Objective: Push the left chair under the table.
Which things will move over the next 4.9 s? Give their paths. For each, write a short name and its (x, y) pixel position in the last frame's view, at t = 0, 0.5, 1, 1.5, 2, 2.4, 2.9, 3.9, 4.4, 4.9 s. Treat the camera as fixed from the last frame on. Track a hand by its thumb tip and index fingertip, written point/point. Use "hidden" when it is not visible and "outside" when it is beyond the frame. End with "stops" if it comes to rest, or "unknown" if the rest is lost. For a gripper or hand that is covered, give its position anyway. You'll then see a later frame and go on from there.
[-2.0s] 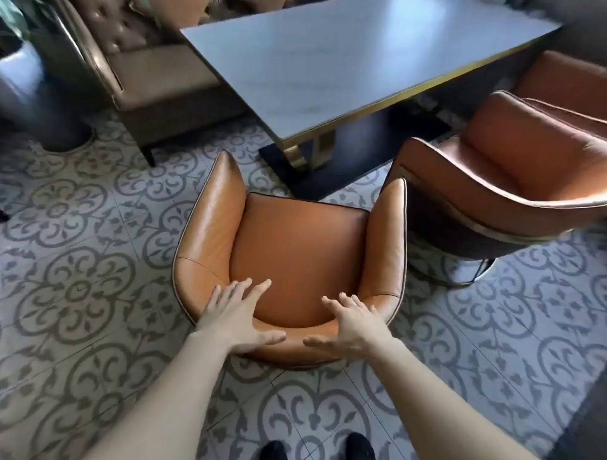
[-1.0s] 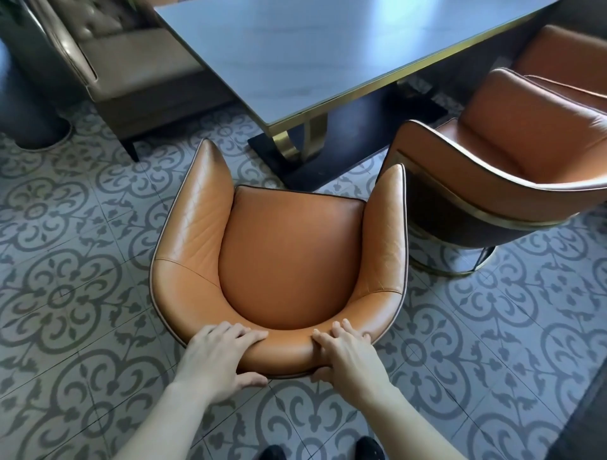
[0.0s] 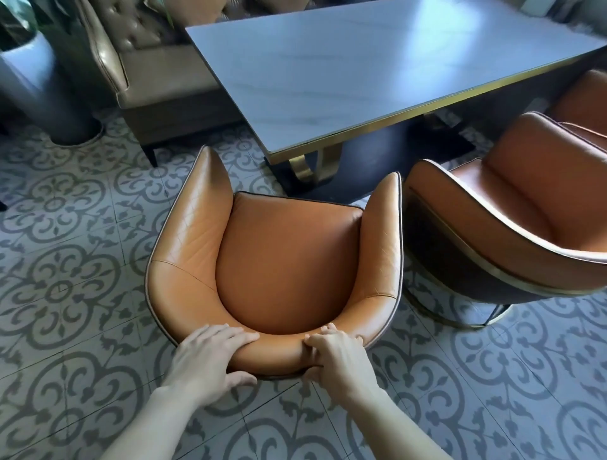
orange leather armchair: (283, 270) (276, 238) (408, 204) stops
orange leather armchair: (512, 213) (512, 213) (512, 213) (512, 213) (512, 213) (512, 213) (512, 213) (512, 213) (519, 226) (489, 199)
left hand: (262, 374)/(259, 324) (251, 310)/(251, 272) (260, 302)/(253, 266) (531, 280)/(488, 216) outside outside outside outside unknown
right hand: (310, 371)/(308, 348) (290, 313)/(293, 287) (306, 307)/(320, 268) (574, 289)/(594, 230) outside outside outside outside outside outside

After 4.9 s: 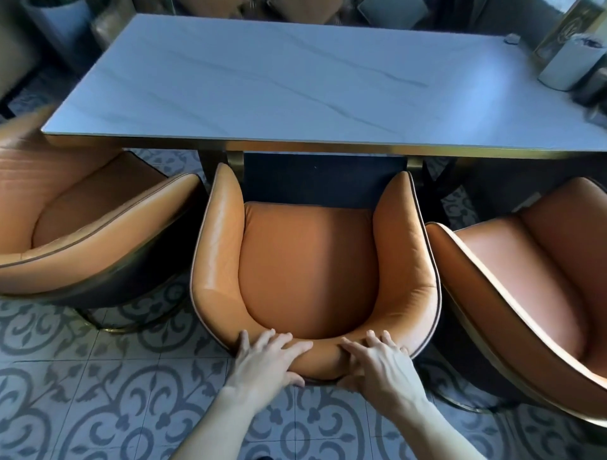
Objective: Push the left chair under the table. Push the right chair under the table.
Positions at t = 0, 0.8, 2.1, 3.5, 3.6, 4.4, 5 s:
orange leather armchair: (311, 275) (310, 236) stops
orange leather armchair: (526, 294) (526, 294) (526, 294) (526, 294) (526, 294) (550, 291) (524, 246)
left hand: (307, 373)/(308, 333) (305, 293)/(307, 264) outside outside outside outside outside
right hand: (341, 383)/(341, 342) (325, 301)/(336, 263) outside outside outside outside outside

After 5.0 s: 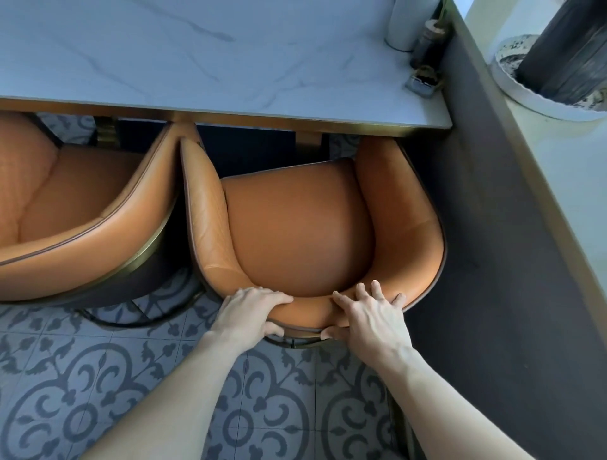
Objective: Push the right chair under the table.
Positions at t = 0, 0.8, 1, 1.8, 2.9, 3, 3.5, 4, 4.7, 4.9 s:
orange leather armchair: (305, 235) (306, 223) (305, 222) (307, 227) (303, 228) (305, 225) (307, 223) (307, 221) stops
left hand: (285, 331)/(292, 291) (285, 301)/(292, 267) (294, 303)/(294, 263) (326, 306)/(324, 265) (265, 294)/(280, 254) (268, 290)/(283, 250) (277, 291)/(289, 250) (287, 291)/(287, 250) (222, 270)/(211, 204) (65, 292)/(76, 204)
right hand: (320, 327)/(335, 286) (316, 302)/(333, 263) (324, 313)/(337, 264) (384, 299)/(385, 258) (337, 309)/(345, 264) (341, 302)/(347, 258) (349, 300)/(351, 251) (346, 294)/(357, 250) (288, 270)/(327, 215) (177, 291)/(251, 220)

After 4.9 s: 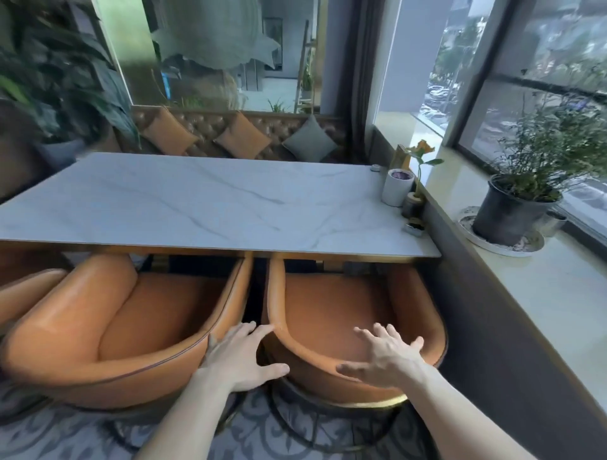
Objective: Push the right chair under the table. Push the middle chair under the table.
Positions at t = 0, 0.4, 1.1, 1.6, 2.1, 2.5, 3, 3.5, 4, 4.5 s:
orange leather armchair: (142, 327) (142, 327) (142, 327) (142, 327) (150, 328) (156, 320) stops
left hand: (289, 364)/(272, 319) (100, 398)/(93, 336) outside/(11, 336) (29, 380)/(53, 345) (40, 367)/(64, 341) (58, 358)/(81, 333) (27, 335)/(45, 311) outside outside outside
right hand: (335, 365)/(355, 326) (161, 399)/(212, 336) (70, 388)/(109, 340) (76, 392)/(104, 352) (98, 379)/(115, 347) (118, 368)/(128, 339) (74, 345)/(114, 316) outside/(26, 285) outside outside

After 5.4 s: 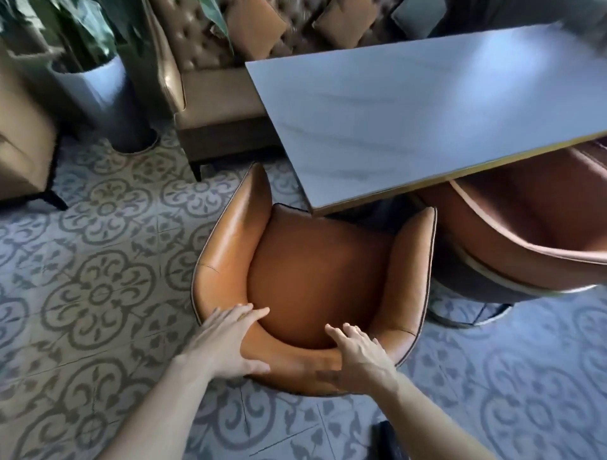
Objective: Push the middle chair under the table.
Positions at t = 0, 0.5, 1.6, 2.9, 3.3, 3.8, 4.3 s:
orange leather armchair: (315, 285) (308, 287) (348, 299) (394, 295) (404, 313) (413, 294) (431, 300)
left hand: (271, 366)/(267, 303) (257, 376)/(267, 330) (386, 411)/(364, 364) (468, 383)/(432, 343) (471, 404)/(435, 363) (460, 383)/(433, 351) (461, 385)/(431, 347)
right hand: (311, 373)/(327, 321) (302, 399)/(312, 348) (427, 403)/(402, 358) (491, 364)/(461, 329) (491, 375)/(463, 344) (482, 361)/(461, 327) (494, 369)/(471, 329)

